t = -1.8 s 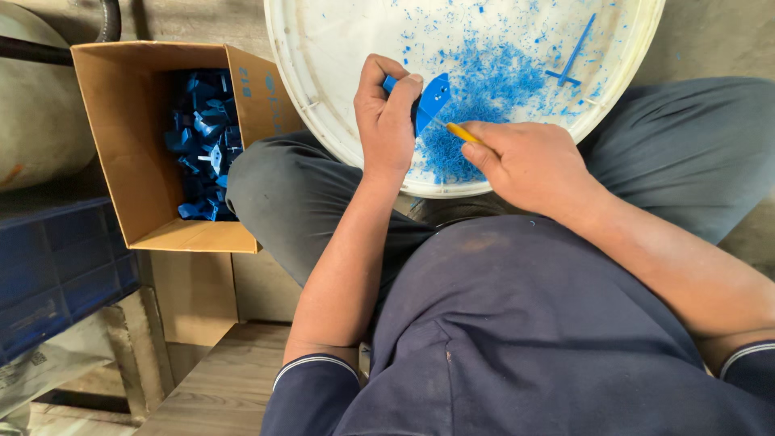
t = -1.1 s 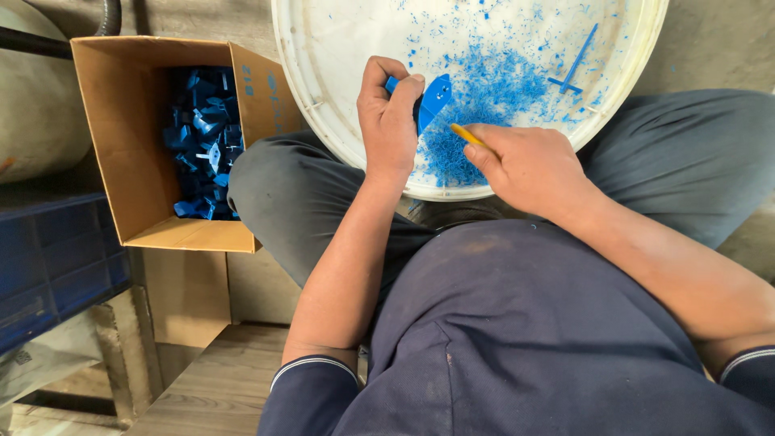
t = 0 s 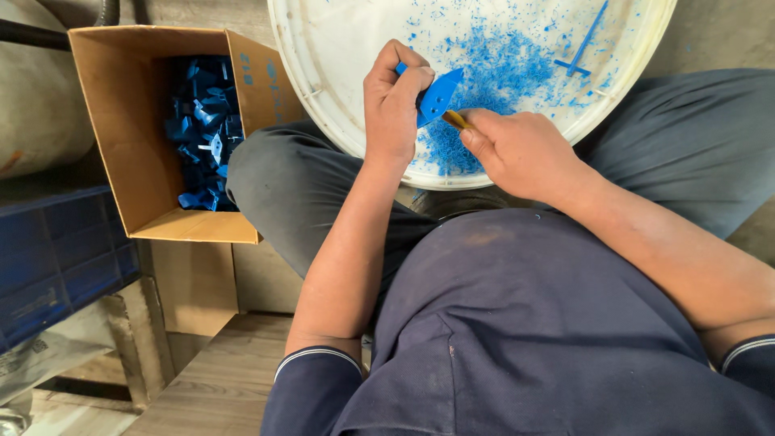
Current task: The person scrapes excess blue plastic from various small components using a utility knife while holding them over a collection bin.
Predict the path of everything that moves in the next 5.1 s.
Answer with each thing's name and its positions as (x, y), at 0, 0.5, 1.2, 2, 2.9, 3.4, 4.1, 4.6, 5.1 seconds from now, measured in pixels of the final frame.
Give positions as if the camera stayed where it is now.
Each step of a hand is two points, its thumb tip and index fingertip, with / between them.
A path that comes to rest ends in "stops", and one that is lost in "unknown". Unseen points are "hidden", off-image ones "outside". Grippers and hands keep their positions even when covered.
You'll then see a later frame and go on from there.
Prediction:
yellow utility knife: (458, 121) (467, 128) (505, 98) (495, 113) (467, 138) (466, 126) (468, 119) (484, 111) (482, 126)
blue plastic housing with flange and stem: (435, 94) (429, 94) (402, 71) (441, 112) (444, 125) (441, 117) (445, 118) (438, 108) (446, 121)
left hand: (425, 72)/(418, 79) (418, 75)/(404, 79) (386, 54)/(376, 45) (458, 150)/(451, 88) (468, 161)/(461, 114) (480, 145)/(461, 102) (486, 130)/(457, 91) (481, 133)/(452, 86) (478, 149)/(462, 96)
right hand: (463, 134)/(474, 136) (470, 145)/(462, 136) (496, 100)/(481, 105) (504, 119)/(485, 112) (473, 146)/(478, 126) (482, 132)/(479, 114) (486, 131)/(474, 111) (495, 119)/(487, 112) (482, 135)/(485, 122)

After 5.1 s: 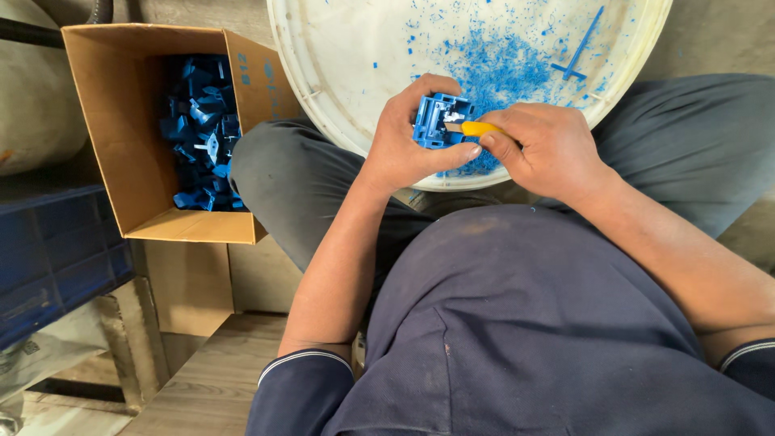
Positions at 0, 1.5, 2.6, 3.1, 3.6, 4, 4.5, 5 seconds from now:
yellow utility knife: (478, 128) (472, 121) (475, 119) (470, 117) (477, 112) (471, 118) (465, 125) (481, 114)
left hand: (475, 151)/(459, 98) (479, 138)/(457, 94) (464, 134)/(460, 94) (473, 139)/(454, 94) (482, 133)/(451, 86) stops
right hand: (479, 137)/(481, 124) (482, 130)/(480, 115) (483, 119)/(492, 122) (477, 127)/(475, 99) (491, 111)/(495, 134) (487, 117)/(489, 129) (485, 130)/(484, 135) (489, 120)/(483, 114)

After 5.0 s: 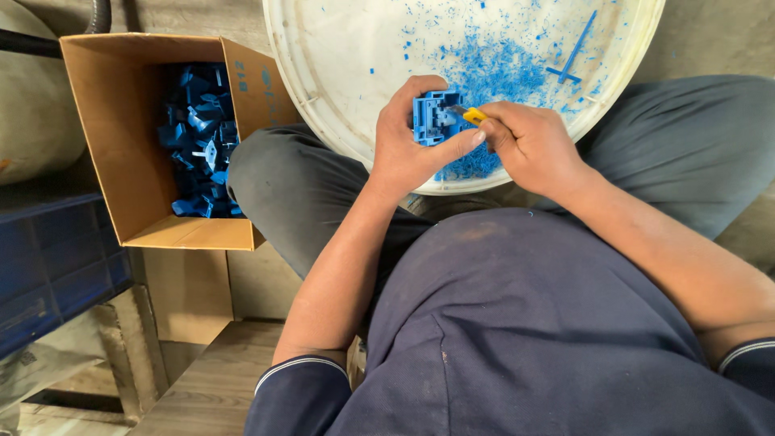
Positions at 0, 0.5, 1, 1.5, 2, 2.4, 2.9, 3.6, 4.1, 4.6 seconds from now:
yellow utility knife: (475, 117) (470, 120) (468, 122) (469, 123) (468, 123) (468, 124) (464, 141) (472, 139) (470, 141) (470, 131)
blue plastic housing with flange and stem: (437, 117) (440, 121) (441, 121) (440, 122) (439, 122) (441, 123) (443, 134) (442, 132) (442, 134) (440, 127)
left hand: (477, 136)/(449, 92) (479, 144)/(453, 98) (480, 142)/(454, 96) (479, 143)/(454, 98) (477, 144)/(454, 99) (476, 141)/(455, 96) (463, 159)/(460, 116) (463, 164)/(460, 113) (471, 167)/(461, 122) (477, 155)/(459, 107)
right hand: (483, 123)/(477, 118) (482, 131)/(473, 109) (480, 132)/(472, 112) (483, 132)/(472, 110) (482, 131)/(470, 110) (480, 132)/(470, 114) (470, 147)/(479, 150) (472, 151)/(478, 131) (473, 153)/(476, 134) (477, 138)/(476, 130)

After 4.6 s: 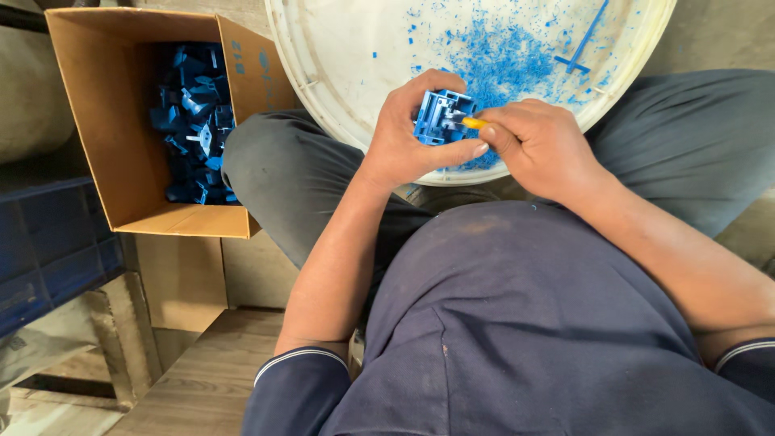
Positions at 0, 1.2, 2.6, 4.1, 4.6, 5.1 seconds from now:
yellow utility knife: (473, 124) (475, 132) (477, 123) (527, 69) (522, 64) (498, 76)
blue plastic housing with flange and stem: (443, 119) (446, 125) (445, 114) (474, 85) (471, 74) (447, 97)
left hand: (481, 148)/(463, 98) (476, 161)/(467, 103) (486, 148)/(466, 90) (480, 109)/(464, 76) (469, 100)/(465, 92) (484, 130)/(453, 40)
right hand: (480, 130)/(479, 122) (476, 143)/(482, 126) (482, 133)/(481, 123) (505, 68)/(508, 68) (496, 69)/(501, 77) (480, 85)/(476, 93)

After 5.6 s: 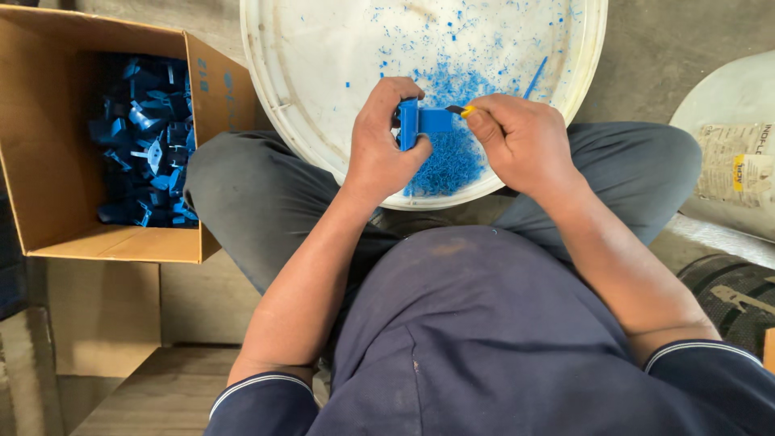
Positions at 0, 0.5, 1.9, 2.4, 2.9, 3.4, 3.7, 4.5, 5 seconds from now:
yellow utility knife: (467, 113) (453, 136) (462, 133) (461, 142) (469, 124) (452, 126) (448, 134) (500, 135) outside
blue plastic housing with flange and stem: (420, 122) (417, 121) (413, 140) (413, 143) (417, 149) (403, 138) (404, 139) (455, 36) outside
left hand: (420, 137)/(418, 97) (415, 132)/(413, 92) (424, 107)/(428, 115) (424, 107)/(430, 118) (407, 89)/(429, 98) (393, 77)/(391, 98) (393, 74)/(395, 95) (416, 107)/(408, 98) (450, 167)/(431, 140)
right hand: (468, 115)/(472, 111) (454, 138)/(458, 139) (424, 154)/(462, 138) (429, 151)/(468, 151) (436, 136)/(450, 127) (417, 161)/(446, 125) (415, 159)/(444, 136) (457, 105)/(451, 92) outside

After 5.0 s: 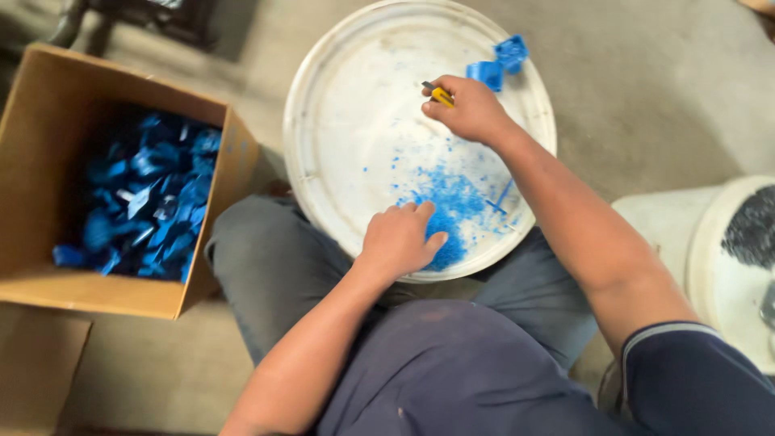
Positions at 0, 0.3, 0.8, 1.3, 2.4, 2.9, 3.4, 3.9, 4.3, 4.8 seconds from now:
yellow utility knife: (441, 96) (517, 61) (476, 161) (470, 214) (456, 212) (457, 218) (457, 218) (457, 217) (455, 221) (451, 234)
small curved blue plastic cover: (484, 76) (491, 77) (450, 165) (442, 213) (435, 217) stops
left hand: (444, 239)/(429, 215) (449, 238)/(433, 212) (432, 199)/(415, 190) (425, 175)/(432, 172) (434, 179)/(437, 180) (436, 179)/(436, 179) (439, 179)/(439, 179) (437, 180)/(437, 178) stops
right hand: (431, 106)/(435, 90) (501, 73)/(514, 50) (458, 167)/(469, 160) (458, 223)/(461, 201) (456, 214)/(453, 208) (422, 259)/(453, 220) (422, 257)/(454, 221) (422, 256)/(456, 220) (419, 254)/(454, 222) (418, 251)/(457, 240)

